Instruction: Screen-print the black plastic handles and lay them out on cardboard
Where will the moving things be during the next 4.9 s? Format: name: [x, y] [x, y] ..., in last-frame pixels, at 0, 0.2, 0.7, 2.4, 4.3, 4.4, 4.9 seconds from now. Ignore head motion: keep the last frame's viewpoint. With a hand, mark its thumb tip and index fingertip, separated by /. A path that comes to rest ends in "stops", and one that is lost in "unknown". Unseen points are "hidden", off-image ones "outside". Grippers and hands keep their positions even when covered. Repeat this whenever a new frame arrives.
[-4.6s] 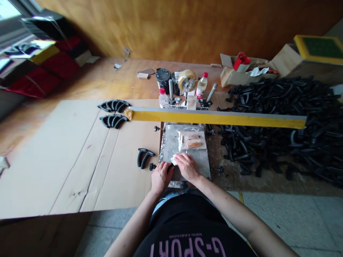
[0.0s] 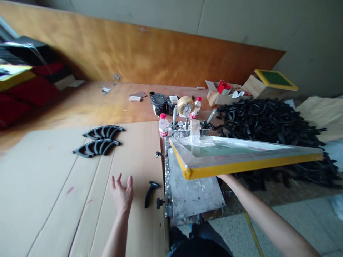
yellow-edged screen-printing frame: [230, 154] [230, 154] [221, 177] [240, 190] [219, 185] [217, 188] [212, 185]
small wooden squeegee: [195, 130] [195, 130] [195, 130] [195, 130] [195, 130] [195, 130] [204, 164]
black plastic handle: hidden [197, 165] hidden hidden hidden [149, 201] [149, 201]
left hand: [131, 177]/[121, 174] [142, 177]/[136, 172] [174, 169]/[178, 166] [177, 174]/[176, 168] [174, 173]/[176, 167] [179, 183]/[172, 174] [179, 183]/[173, 176]
right hand: [202, 160]/[201, 156] [202, 166]/[197, 163] [220, 148]/[217, 148] [210, 133]/[208, 125] [221, 152]/[216, 151] [211, 145]/[210, 135] [205, 168]/[204, 171]

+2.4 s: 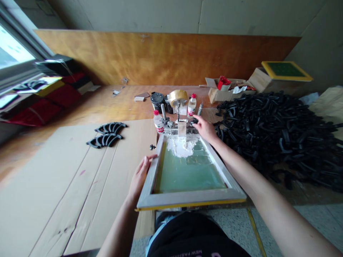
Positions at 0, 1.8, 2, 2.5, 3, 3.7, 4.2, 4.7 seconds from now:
yellow-edged screen-printing frame: [186, 168] [187, 170] [186, 174] [184, 171] [185, 173] [187, 140] stops
small wooden squeegee: [182, 130] [182, 130] [182, 130] [187, 156] [182, 140] [182, 124] stops
black plastic handle: hidden hidden hidden hidden hidden [178, 158] [159, 169] [129, 187]
left hand: [150, 158]/[156, 156] [149, 158]/[157, 155] [159, 169]/[158, 163] [162, 171]/[160, 166] [160, 169]/[158, 162] [175, 164]/[178, 166] unknown
right hand: [194, 127]/[194, 120] [206, 146]/[203, 145] [196, 138]/[195, 129] [188, 159]/[187, 162] [182, 145]/[178, 137] [181, 166]/[181, 164] [226, 152]/[222, 150] [201, 152]/[196, 148]

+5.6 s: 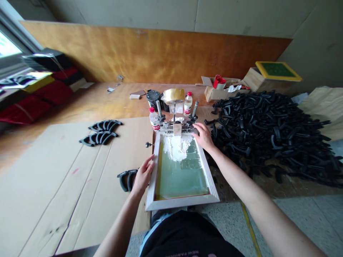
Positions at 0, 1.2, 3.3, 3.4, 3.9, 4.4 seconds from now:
small wooden squeegee: [177, 130] [177, 132] [177, 128] [177, 128] [179, 153] [176, 146]
left hand: [154, 162]/[154, 157] [155, 162]/[153, 156] [148, 152]/[154, 152] [153, 162]/[153, 157] [156, 166]/[155, 162] [156, 164]/[154, 161]
right hand: [194, 134]/[192, 127] [177, 137]/[173, 128] unknown

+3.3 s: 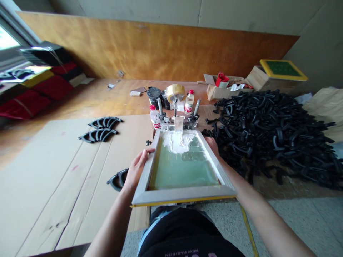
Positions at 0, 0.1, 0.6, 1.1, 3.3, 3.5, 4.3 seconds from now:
yellow-edged screen-printing frame: [181, 164] [181, 167] [180, 164] [180, 165] [188, 132] [182, 163] [179, 164]
small wooden squeegee: [178, 125] [178, 125] [180, 152] [177, 145] [179, 124] [179, 124] [176, 147]
left hand: [148, 151]/[154, 150] [153, 160]/[153, 156] [156, 165]/[155, 161] [155, 163]/[154, 159] [137, 130]/[151, 131] [146, 154]/[153, 152] [156, 167]/[153, 161]

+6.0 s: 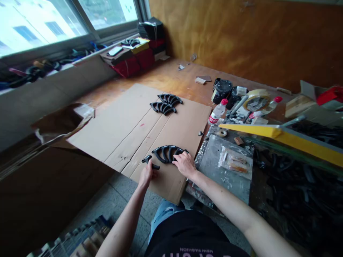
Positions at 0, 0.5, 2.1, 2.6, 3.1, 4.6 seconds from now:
yellow-edged screen-printing frame: [295, 141] [295, 141] [295, 141] [295, 141] [295, 141] [221, 172]
small wooden squeegee: [259, 121] [259, 121] [259, 121] [259, 121] [259, 121] [264, 144]
black plastic handle: [177, 153] [172, 151] hidden hidden [165, 122] [165, 122]
black plastic handle: [171, 153] [166, 149] hidden hidden [161, 120] [161, 120]
black plastic handle: [151, 163] [149, 145] hidden hidden [150, 118] [150, 118]
black plastic handle: hidden hidden hidden [301, 215] [312, 195] hidden
left hand: [152, 159]/[157, 170] [152, 148]/[151, 152] unknown
right hand: [172, 163]/[174, 159] [166, 161]/[168, 155] [310, 214]/[307, 209] [294, 207]/[295, 211] [307, 199]/[312, 191] [246, 144]/[246, 137]

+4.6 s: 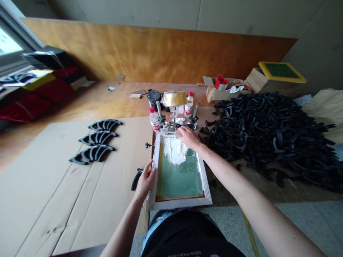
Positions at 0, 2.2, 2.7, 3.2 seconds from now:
yellow-edged screen-printing frame: [180, 168] [172, 136] [180, 135] [180, 169]
small wooden squeegee: [179, 133] [182, 125] stops
black plastic handle: hidden [206, 152] [181, 153] hidden
right hand: [180, 137]/[177, 132] [211, 156]/[206, 152] [182, 156]/[186, 150] unknown

